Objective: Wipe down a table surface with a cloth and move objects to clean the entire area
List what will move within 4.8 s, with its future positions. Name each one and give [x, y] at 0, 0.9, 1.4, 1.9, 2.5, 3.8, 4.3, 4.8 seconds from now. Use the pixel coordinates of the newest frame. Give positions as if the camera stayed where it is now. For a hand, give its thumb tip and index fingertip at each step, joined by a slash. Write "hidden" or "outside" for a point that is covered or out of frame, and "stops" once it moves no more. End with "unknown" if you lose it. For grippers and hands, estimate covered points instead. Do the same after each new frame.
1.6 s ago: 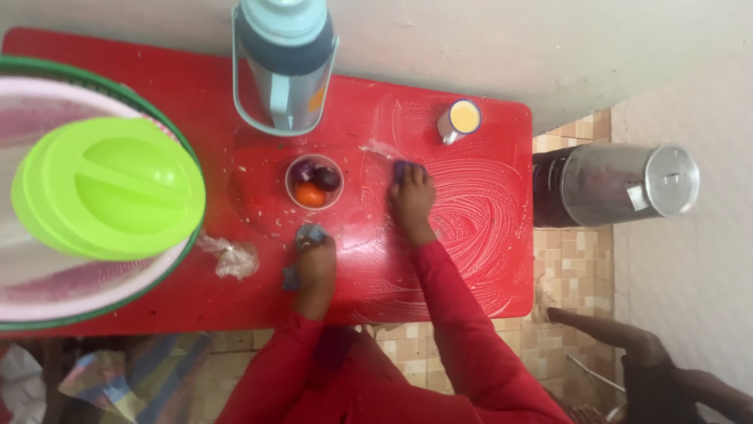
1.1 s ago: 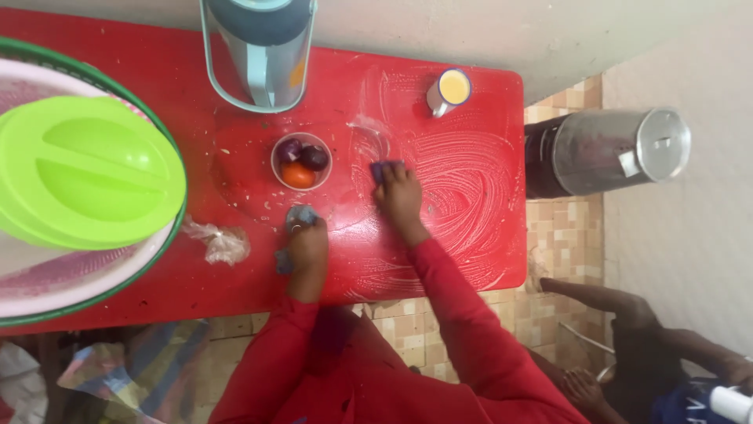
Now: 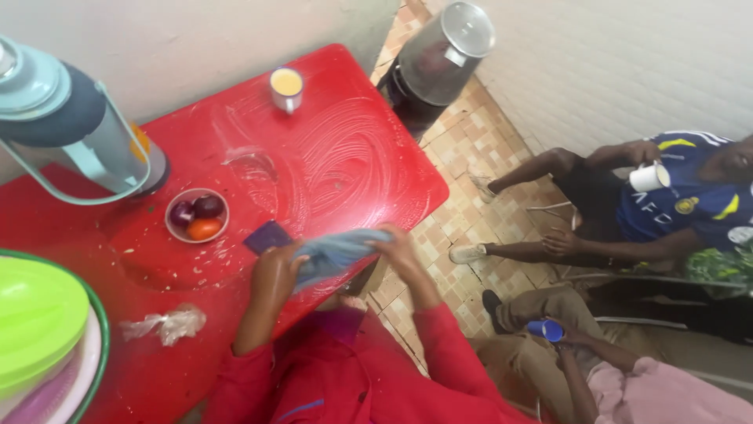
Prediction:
blue striped cloth: [338, 253] [415, 191] [374, 125] [345, 84] [353, 94] [380, 176] [398, 191] [362, 198]
left hand: [308, 259]/[304, 242] [324, 230]/[318, 219] [324, 230]/[317, 217] [321, 231]/[315, 215] [320, 228]/[314, 213] [321, 215]/[314, 215] [321, 223]/[317, 214] [326, 233]/[320, 221]
right hand: [365, 245]/[368, 232] [422, 157]/[440, 159] [361, 88]/[381, 77] [322, 55]/[317, 38] [329, 101]/[312, 90] [376, 196]/[358, 176] [377, 200]/[379, 177] [341, 198]/[355, 184]

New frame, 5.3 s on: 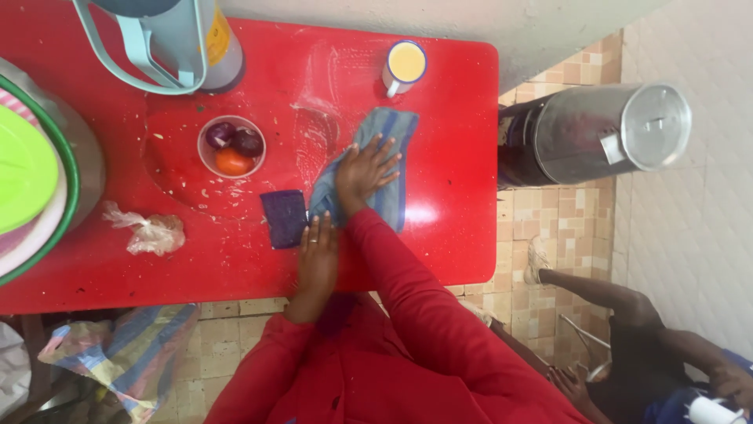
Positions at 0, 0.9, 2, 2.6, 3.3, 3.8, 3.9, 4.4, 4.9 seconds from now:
blue striped cloth: [371, 171] [365, 157] [365, 157] [365, 157] [388, 127] [377, 95] [364, 90] [331, 105] [319, 141]
white mug of tea: [404, 65] [409, 65] [477, 63] stops
left hand: [329, 242]/[332, 226] [350, 200]/[360, 186] [346, 207]/[358, 184] [348, 205]/[358, 185] [376, 210]/[376, 188] [333, 253]/[339, 240] [332, 256]/[340, 242] [321, 263]/[328, 250] [263, 270]/[266, 261]
right hand: [355, 146]/[380, 135] [395, 76]/[386, 92] [475, 88]/[468, 93] [399, 102]/[401, 105] [397, 79]/[429, 76] [365, 47]/[382, 24] [343, 54]/[352, 25] [292, 120]/[277, 88] [312, 176]/[319, 148]

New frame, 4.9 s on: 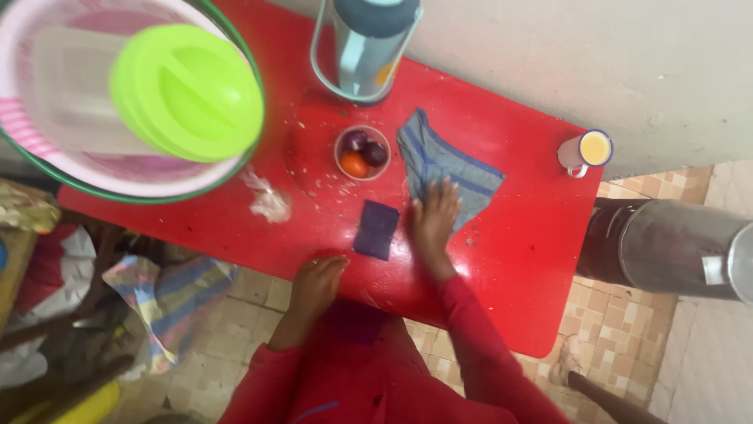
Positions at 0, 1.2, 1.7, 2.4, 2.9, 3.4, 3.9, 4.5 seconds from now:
dark purple scouring pad: [376, 230] [376, 230] [376, 230] [400, 225] [389, 202] [345, 186] [362, 171] [359, 182]
blue striped cloth: [445, 174] [426, 175] stops
small bowl of onions and tomato: [362, 153] [462, 160] [519, 138] stops
left hand: [343, 268]/[348, 261] [240, 262]/[231, 234] [227, 244]/[227, 225] [212, 221]/[225, 228] [241, 243]/[233, 220] [242, 251]/[235, 218] [244, 255]/[241, 221] [247, 245]/[242, 219]
right hand: [411, 200]/[425, 180] [443, 182]/[462, 192] [459, 179]/[454, 180] [385, 225]/[387, 207] [373, 194]/[377, 203] [323, 183]/[333, 176] [341, 175]/[347, 167] [343, 179]/[345, 177]

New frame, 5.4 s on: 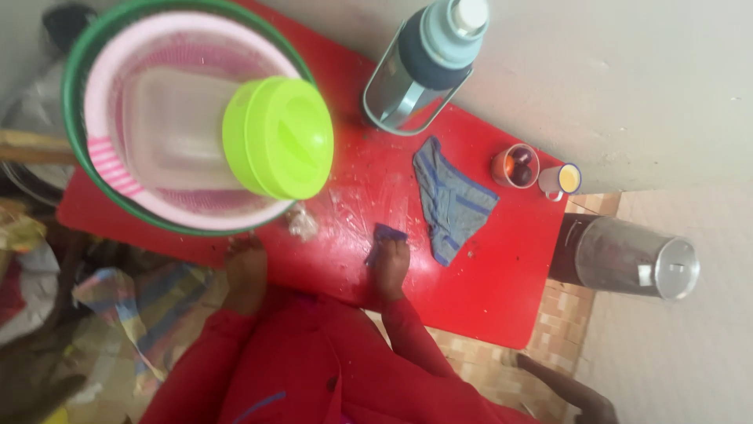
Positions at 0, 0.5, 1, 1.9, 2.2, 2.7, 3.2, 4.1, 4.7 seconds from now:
dark purple scouring pad: [386, 241] [350, 200] [339, 205] [388, 198] [375, 149] [408, 203] [353, 211] [342, 216] [352, 218]
small knotted clear plastic bag: [301, 224] [301, 224] [301, 224] [301, 224] [301, 224] [301, 224] [301, 224] [301, 224] [340, 254]
left hand: [251, 248]/[249, 229] [247, 248]/[245, 227] [252, 262]/[243, 229] [244, 262]/[238, 238] [243, 256]/[241, 238] [242, 256]/[239, 239] [245, 251]/[235, 232] [286, 259]/[269, 215] [340, 264]/[340, 236]
right hand: [378, 235]/[380, 241] [350, 196]/[350, 200] [328, 203]/[334, 204] [381, 189]/[375, 194] [369, 145]/[371, 145] [414, 191]/[411, 195] [353, 210]/[350, 208] [335, 221]/[338, 213] [322, 261]/[332, 231]

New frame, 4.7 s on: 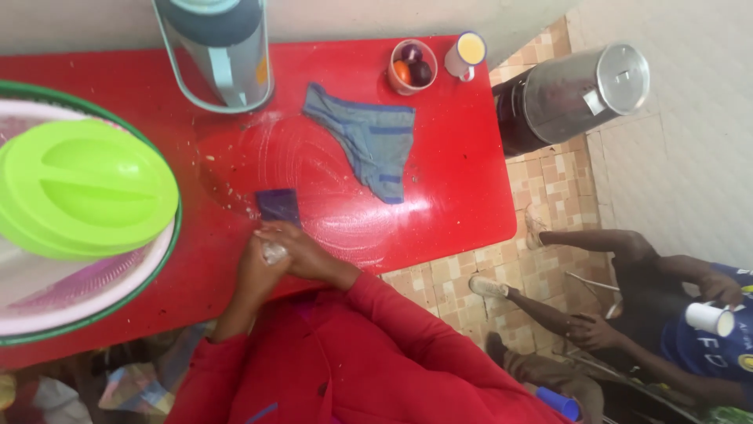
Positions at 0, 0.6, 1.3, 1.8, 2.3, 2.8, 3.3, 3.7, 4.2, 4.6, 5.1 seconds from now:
dark purple scouring pad: [278, 208] [278, 208] [226, 186] [362, 214] [219, 250] [371, 212] [246, 218] [330, 216] [257, 131] [300, 217] [332, 211]
small knotted clear plastic bag: [273, 251] [458, 115] [448, 118] stops
left hand: [289, 258]/[276, 232] [244, 298]/[218, 269] [230, 299]/[216, 269] [228, 287]/[222, 267] [218, 297]/[204, 282] [224, 304]/[197, 278] [213, 298]/[197, 281] [210, 298]/[199, 282] [206, 295]/[197, 281] [203, 295]/[194, 286] [205, 302]/[190, 286]
right hand: [266, 266]/[256, 234] [455, 107]/[472, 102] [214, 217]/[209, 187] [344, 242]/[346, 213] [205, 289]/[204, 253] [347, 230]/[358, 204] [244, 242]/[236, 218] [315, 223]/[311, 216] [244, 140]/[241, 133] [290, 222]/[289, 217] [317, 213]/[315, 216]

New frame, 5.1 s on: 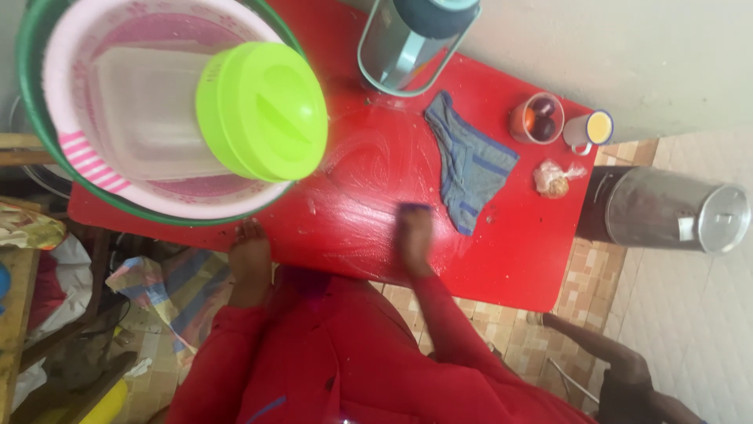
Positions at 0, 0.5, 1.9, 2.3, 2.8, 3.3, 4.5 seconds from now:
dark purple scouring pad: [414, 216] [323, 183] [434, 202] [433, 176] [380, 198] [380, 198] [440, 77]
blue striped cloth: [469, 164] [469, 164] [469, 164] [469, 164] [481, 166] [493, 171] [493, 171]
right hand: [399, 211]/[395, 212] [314, 186]/[312, 183] [434, 196]/[433, 192] [431, 174]/[431, 170] [427, 142]/[434, 141] [425, 173]/[442, 161] [436, 71]/[438, 69]

